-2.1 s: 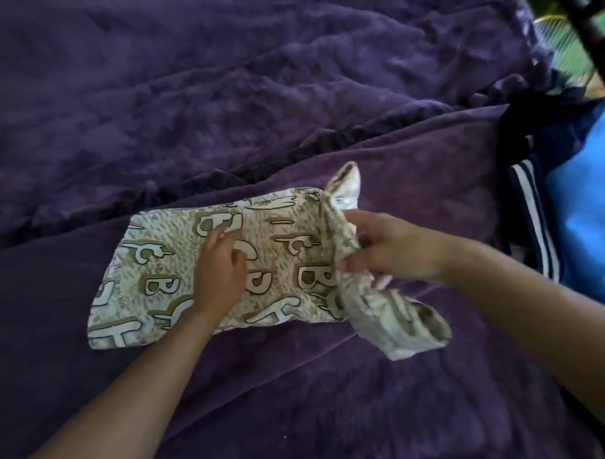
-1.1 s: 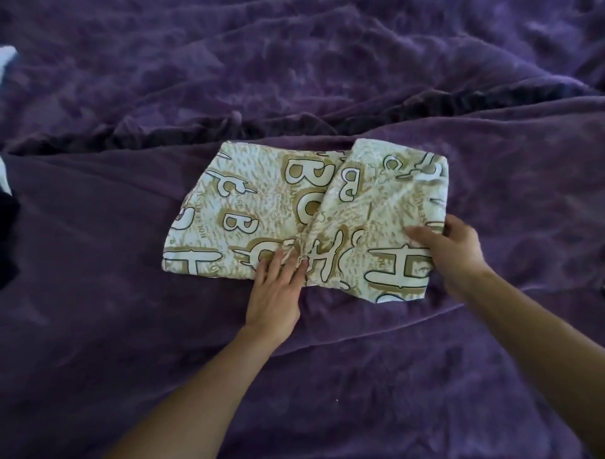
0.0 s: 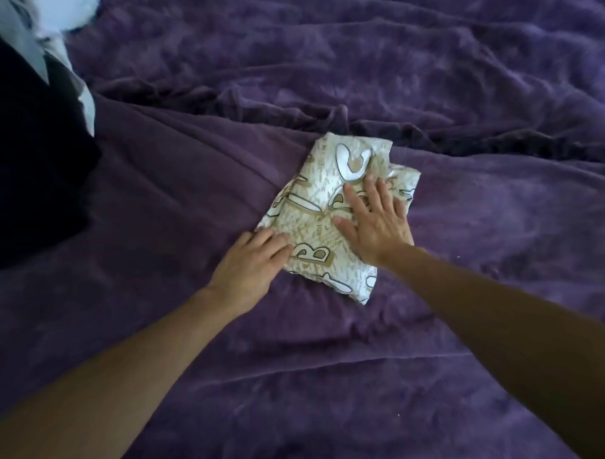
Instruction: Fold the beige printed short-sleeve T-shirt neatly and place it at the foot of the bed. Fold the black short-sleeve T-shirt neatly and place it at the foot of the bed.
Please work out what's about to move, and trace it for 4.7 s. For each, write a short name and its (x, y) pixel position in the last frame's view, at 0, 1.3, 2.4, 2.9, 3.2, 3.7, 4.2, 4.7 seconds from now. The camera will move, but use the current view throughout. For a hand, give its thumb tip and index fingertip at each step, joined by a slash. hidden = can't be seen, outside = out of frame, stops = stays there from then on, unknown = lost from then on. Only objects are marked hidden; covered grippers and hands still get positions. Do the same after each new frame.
beige letter-print T-shirt: (336, 216) (349, 205) outside outside outside outside hidden hidden
left hand: (270, 267)/(283, 249) (283, 268)/(316, 221) outside outside outside outside unknown
right hand: (337, 215)/(347, 184) (343, 265)/(345, 227) outside outside outside outside outside outside

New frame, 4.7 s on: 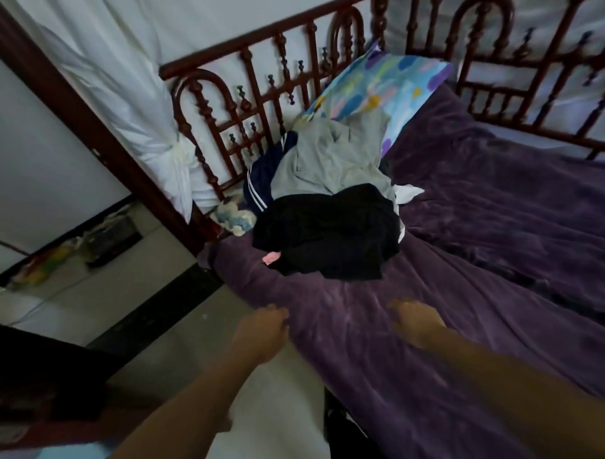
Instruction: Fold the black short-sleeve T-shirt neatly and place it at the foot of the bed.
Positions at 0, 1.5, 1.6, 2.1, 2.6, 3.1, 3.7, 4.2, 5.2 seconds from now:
black short-sleeve T-shirt: (326, 233) (311, 183) (298, 173) (278, 151) (320, 140) (331, 72) (352, 146) (329, 171) (312, 164)
left hand: (286, 322)/(287, 314) (289, 104)/(300, 99) (275, 101)/(283, 89) (282, 105)/(293, 71) (324, 36)/(311, 37) outside (319, 80)/(333, 39) (341, 143)/(366, 142) (409, 53)/(427, 55)
right hand: (391, 319)/(388, 306) (334, 153)/(332, 163) (337, 119)/(334, 130) (312, 28)/(293, 36) (332, 29)/(354, 26) (367, 124)/(359, 119) (389, 22)/(387, 30) (390, 62)/(389, 68) (363, 157)/(360, 172)

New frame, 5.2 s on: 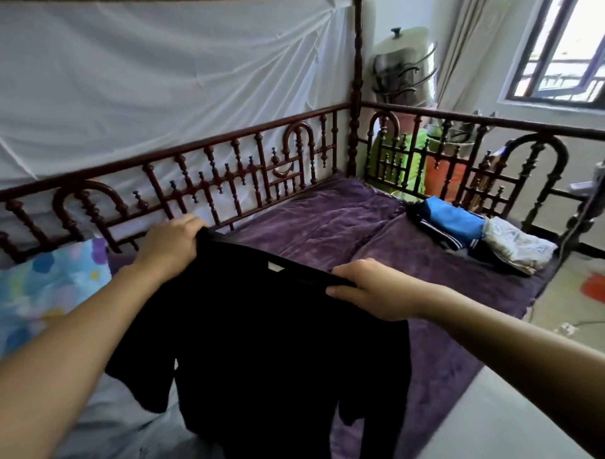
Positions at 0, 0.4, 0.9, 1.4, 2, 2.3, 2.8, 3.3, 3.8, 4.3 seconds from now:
black short-sleeve T-shirt: (265, 355) (376, 301) (424, 292) (410, 310) (387, 305) (384, 300) (389, 318) (398, 316) (391, 327) (397, 308)
left hand: (196, 232)/(206, 227) (333, 220)/(324, 228) (410, 229)/(409, 230) (349, 286)/(345, 288) (309, 316)/(305, 317) (304, 314)/(296, 314) (379, 398)/(378, 402) (406, 428)/(388, 423) (408, 409)/(399, 400) (393, 398)/(390, 391)
right hand: (325, 289)/(339, 297) (426, 273)/(436, 279) (473, 271)/(476, 274) (433, 266)/(430, 265) (375, 247)/(373, 245) (366, 251)/(362, 241) (472, 356)/(457, 347) (512, 336)/(503, 338) (469, 350)/(464, 329) (496, 299)/(488, 295)

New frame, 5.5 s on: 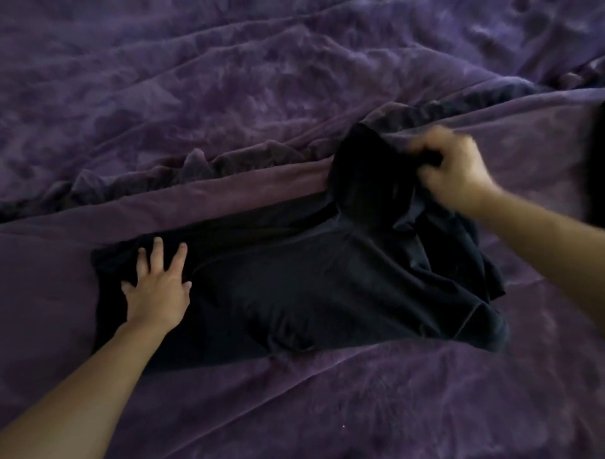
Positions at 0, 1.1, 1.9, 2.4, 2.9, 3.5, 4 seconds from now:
black short-sleeve T-shirt: (302, 279) (293, 291) (236, 294) (171, 324) (103, 340) (147, 304) (120, 359)
left hand: (189, 281)/(179, 243) (202, 283)/(211, 257) (294, 337)/(299, 301) (179, 339)/(181, 318) (67, 391)/(66, 361) (151, 380)/(128, 313) (113, 387)/(134, 328)
right hand: (423, 172)/(406, 157) (427, 241)/(446, 238) (349, 263)/(358, 218) (253, 260)/(275, 256) (132, 309)/(119, 281) (211, 378)/(191, 312) (226, 381)/(187, 326)

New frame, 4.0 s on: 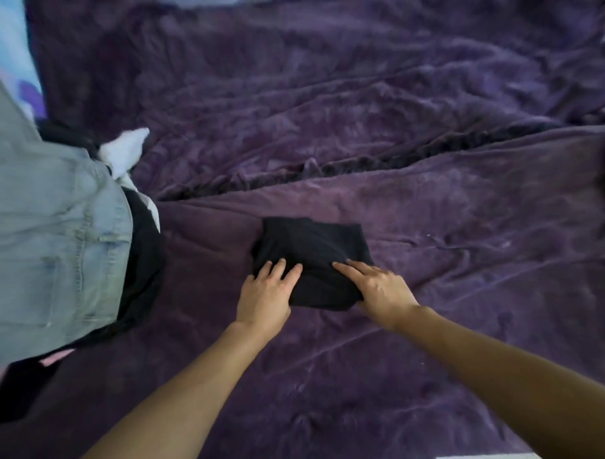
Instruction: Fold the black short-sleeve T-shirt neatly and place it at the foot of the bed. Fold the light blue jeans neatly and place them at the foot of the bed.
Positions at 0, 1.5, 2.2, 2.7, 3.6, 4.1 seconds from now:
black short-sleeve T-shirt: (312, 260) outside outside outside hidden hidden
left hand: (280, 296)/(297, 258) outside outside outside outside outside
right hand: (358, 296)/(334, 257) outside outside outside outside (104, 371)/(107, 360)

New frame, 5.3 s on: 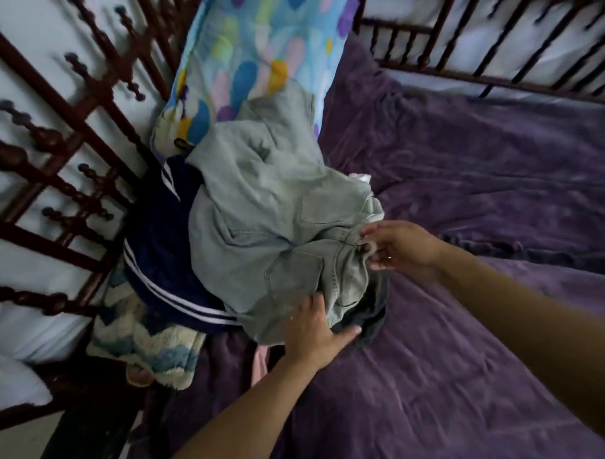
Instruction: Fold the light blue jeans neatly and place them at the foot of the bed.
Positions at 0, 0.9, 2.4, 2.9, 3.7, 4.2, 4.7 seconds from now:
light blue jeans: (279, 222) (269, 274) (332, 228) (327, 224) (470, 189) outside outside
left hand: (353, 321)/(319, 298) (176, 239)/(153, 308) (107, 185)/(158, 152) (71, 61)/(102, 34) unknown
right hand: (364, 240)/(359, 234) (342, 401)/(350, 264) outside outside unknown

